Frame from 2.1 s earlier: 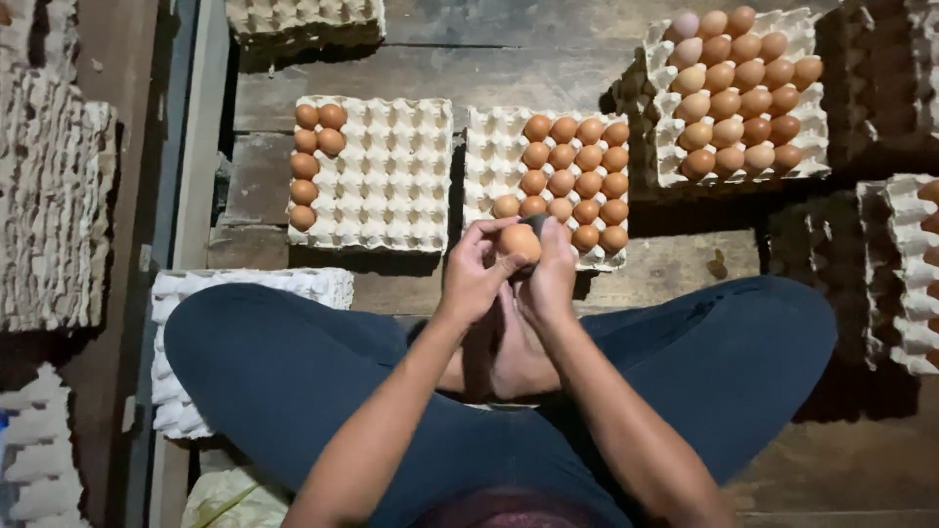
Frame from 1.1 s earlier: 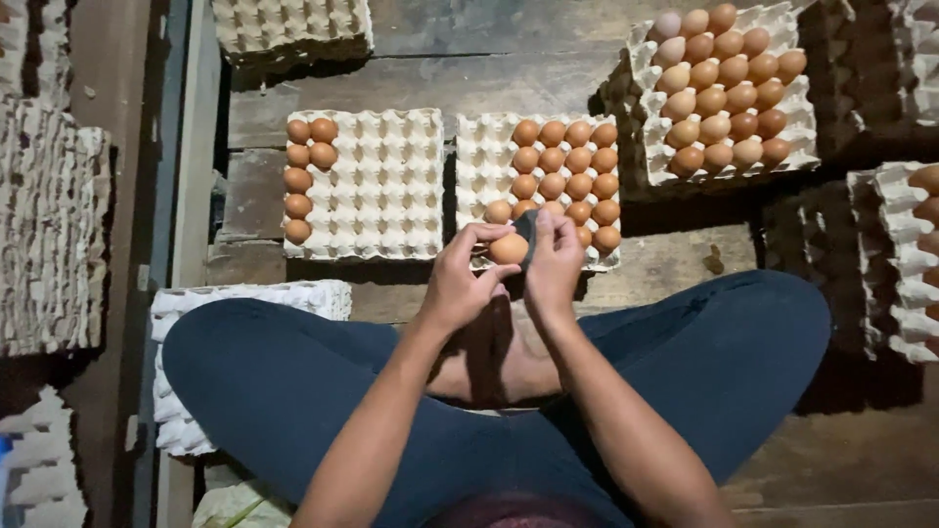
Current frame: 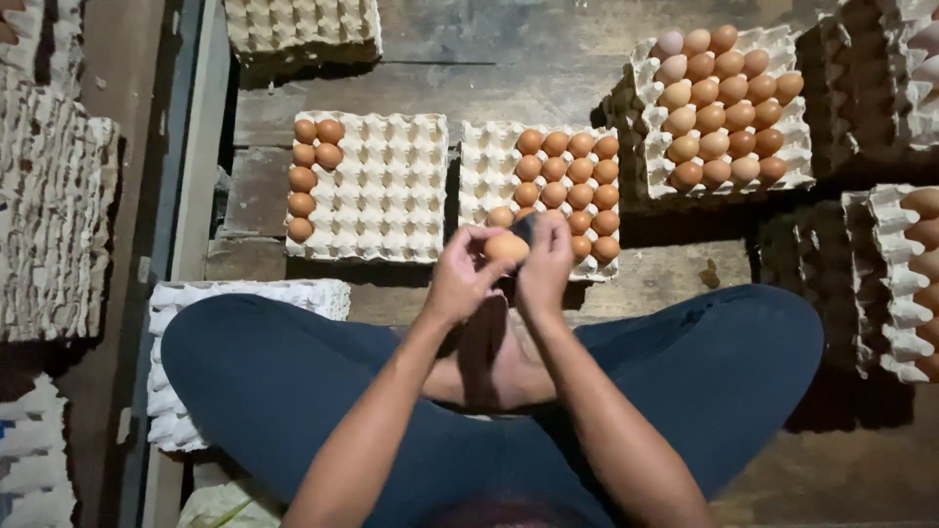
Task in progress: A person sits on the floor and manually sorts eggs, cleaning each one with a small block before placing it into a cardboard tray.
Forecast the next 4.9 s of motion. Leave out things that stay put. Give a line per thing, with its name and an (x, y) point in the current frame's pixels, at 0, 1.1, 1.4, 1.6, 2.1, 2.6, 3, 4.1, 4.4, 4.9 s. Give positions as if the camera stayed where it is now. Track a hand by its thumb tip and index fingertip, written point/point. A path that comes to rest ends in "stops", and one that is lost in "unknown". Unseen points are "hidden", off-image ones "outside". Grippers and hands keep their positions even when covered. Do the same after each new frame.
brown egg: (506, 249) (508, 246) (505, 247) (527, 256) (509, 253) (515, 258) (511, 260) (510, 252) (506, 247) (512, 252)
left hand: (516, 263)/(499, 230) (522, 258)/(509, 222) (525, 267)/(510, 226) (532, 277)/(522, 234) (525, 274)/(513, 232) (528, 276)/(510, 239) (525, 275)/(507, 231) (520, 270)/(509, 232) (515, 265)/(504, 228) (521, 275)/(503, 210)
right hand: (540, 213)/(528, 227) (530, 222)/(527, 235) (531, 226)/(527, 238) (548, 218)/(540, 228) (527, 240)/(525, 252) (537, 231)/(529, 241) (531, 236)/(525, 248) (523, 223)/(524, 232) (524, 219)/(521, 228) (533, 214)/(525, 223)

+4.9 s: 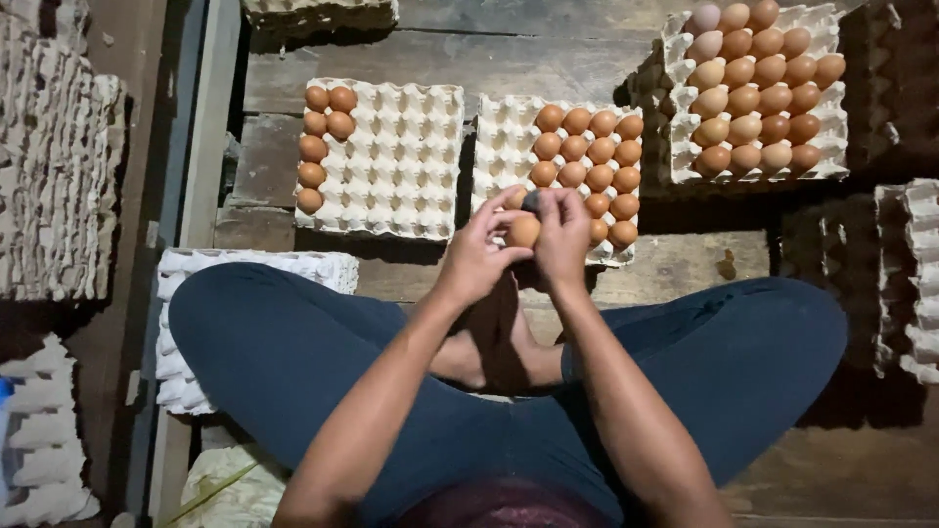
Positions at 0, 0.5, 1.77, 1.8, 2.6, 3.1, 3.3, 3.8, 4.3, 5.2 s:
brown egg: (522, 232) (505, 227) (505, 222) (506, 223) (506, 227) (505, 229) (526, 240) (526, 237) (506, 241) (490, 215)
dark cleaning block: (531, 204) (516, 220) (519, 235) (519, 236) (518, 246) (517, 253) (536, 216) (538, 215) (535, 222) (530, 236)
left hand: (531, 256)/(515, 188) (513, 245)/(492, 187) (517, 236)/(505, 211) (516, 237)/(503, 211) (501, 246)/(491, 202) (511, 247)/(499, 202) (538, 262)/(520, 204) (534, 255)/(526, 208) (509, 264)/(517, 192) (489, 218)/(485, 199)
right hand: (546, 193)/(537, 203) (526, 208)/(520, 218) (535, 212)/(529, 221) (532, 211)/(526, 222) (502, 227)/(501, 231) (520, 223)/(517, 239) (551, 201)/(542, 216) (554, 208)/(544, 224) (518, 226)/(519, 239) (541, 207)/(535, 223)

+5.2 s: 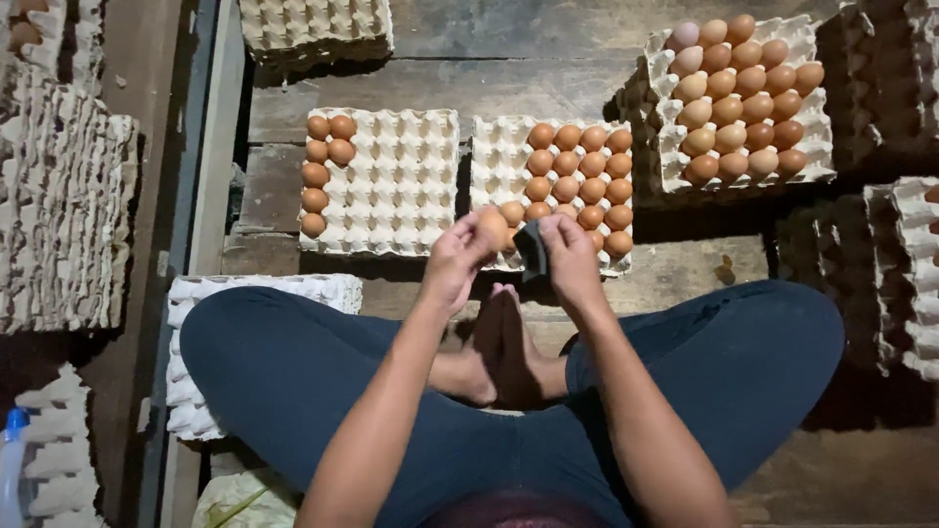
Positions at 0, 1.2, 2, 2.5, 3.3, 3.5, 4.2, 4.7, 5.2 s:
brown egg: (491, 229) (515, 242) (517, 243) (527, 244) (509, 244) (517, 247) (507, 234) (510, 233) (533, 250)
dark cleaning block: (531, 248) (528, 238) (530, 253) (543, 229) (519, 262) (530, 233) (522, 239) (523, 261) (544, 265)
left hand: (491, 232)/(487, 213) (522, 256)/(516, 222) (530, 256)/(516, 223) (537, 262)/(525, 222) (520, 257)/(508, 225) (520, 256)/(516, 224) (519, 241)/(505, 217) (523, 244)/(506, 213) (546, 266)/(529, 228)
right hand: (541, 220)/(536, 235) (538, 225)/(528, 232) (537, 228)/(529, 243) (555, 222)/(542, 233) (531, 236)/(522, 246) (541, 228)/(533, 234) (537, 216)/(527, 227) (546, 239)/(533, 248) (569, 233)/(555, 240)

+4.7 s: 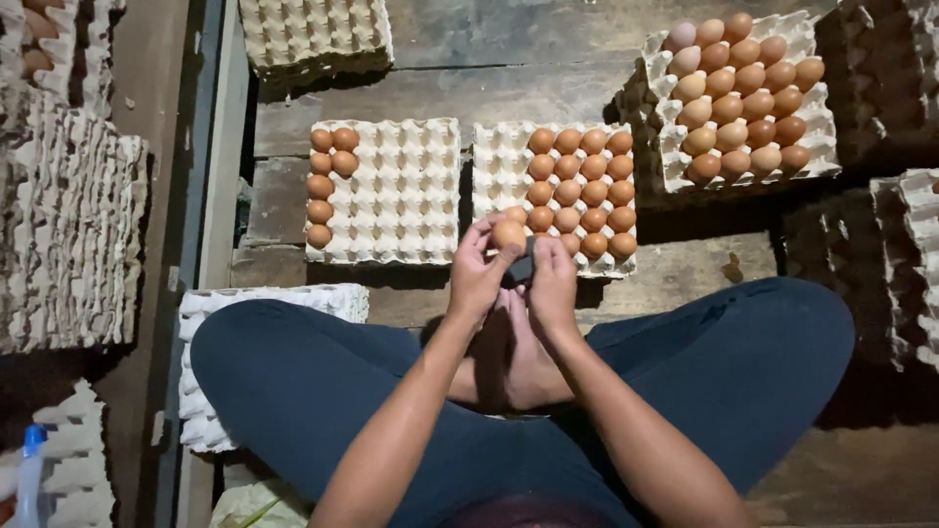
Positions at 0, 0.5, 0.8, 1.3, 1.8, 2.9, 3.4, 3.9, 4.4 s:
brown egg: (508, 235) (531, 250) (539, 258) (535, 265) (494, 240) (510, 253) (493, 218) (488, 184) (506, 197)
dark cleaning block: (522, 263) (543, 265) (553, 246) (558, 243) (564, 237) (528, 260) (543, 254) (583, 236) (584, 230)
left hand: (521, 245)/(504, 215) (545, 266)/(527, 229) (564, 272)/(538, 238) (548, 264)/(538, 243) (470, 232)/(501, 210) (519, 273)/(510, 217) (500, 226)/(492, 204) (502, 200)/(489, 171) (507, 207)/(510, 187)
right hand: (545, 240)/(532, 249) (567, 233)/(553, 240) (573, 232)/(558, 247) (586, 218)/(572, 230) (604, 216)/(591, 222) (541, 234)/(534, 249) (570, 225)/(560, 230) (620, 205)/(605, 216) (622, 203)/(605, 209)

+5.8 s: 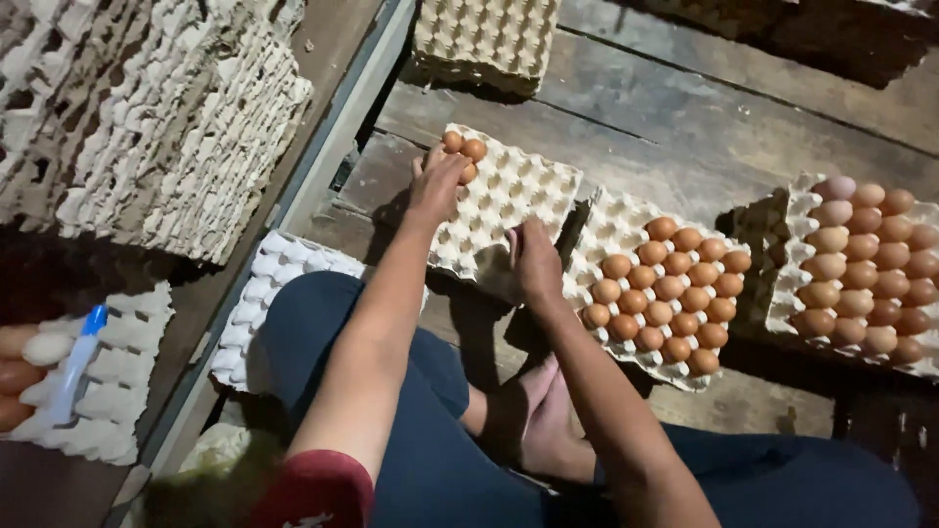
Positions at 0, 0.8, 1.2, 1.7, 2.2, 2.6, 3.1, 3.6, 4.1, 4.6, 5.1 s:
dark cleaning block: (516, 246) (501, 257) (646, 263) (648, 290) (661, 298) stops
brown egg: (465, 170) (480, 161) (618, 281) (655, 359) (658, 354) (662, 345) (670, 336) (618, 316) (607, 304) (531, 208) (509, 226)
left hand: (457, 186)/(471, 162) (490, 178)/(483, 148) (601, 294)/(609, 240) (648, 379)/(654, 297) (651, 378)/(660, 325) (651, 366)/(663, 318) (656, 365)/(675, 312) (614, 344)/(628, 291) (606, 333)/(615, 274) (538, 218)/(529, 187) (520, 245)/(518, 217)
right hand: (508, 230)/(517, 239) (504, 242)/(507, 242) (649, 273)/(657, 275) (652, 299)/(670, 300) (656, 351)/(655, 309) (666, 357)/(658, 310) (671, 353)/(665, 309) (621, 320)/(613, 282) (637, 312)/(621, 275) (658, 279)/(634, 267) (771, 315)/(755, 309)

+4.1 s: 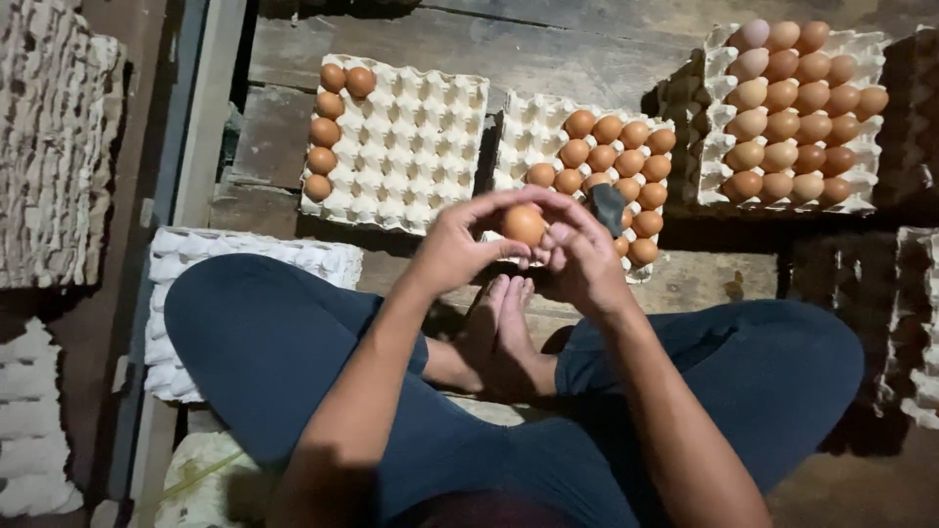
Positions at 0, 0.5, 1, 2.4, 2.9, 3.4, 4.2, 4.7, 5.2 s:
brown egg: (524, 224) (436, 141) (429, 169) (426, 174) (426, 174) (426, 174) (426, 174) (426, 174) (434, 191)
cardboard tray mostly filled with eggs: (581, 185) (581, 185) (581, 185) (582, 207) (568, 193) stops
left hand: (531, 256)/(529, 191) (447, 150)/(430, 119) (447, 187)/(437, 158) (504, 165)/(513, 190) (354, 200)/(360, 210) (323, 212)/(356, 225) (340, 228)/(369, 234) (440, 204)/(424, 158) (442, 210)/(438, 184)
right hand: (558, 226)/(538, 192) (580, 188)/(556, 181) (706, 202)/(690, 199) (673, 215)/(653, 222) (462, 187)/(456, 181) (414, 243)/(408, 226) (421, 250)/(414, 224) (472, 210)/(468, 198) (574, 221)/(571, 211)

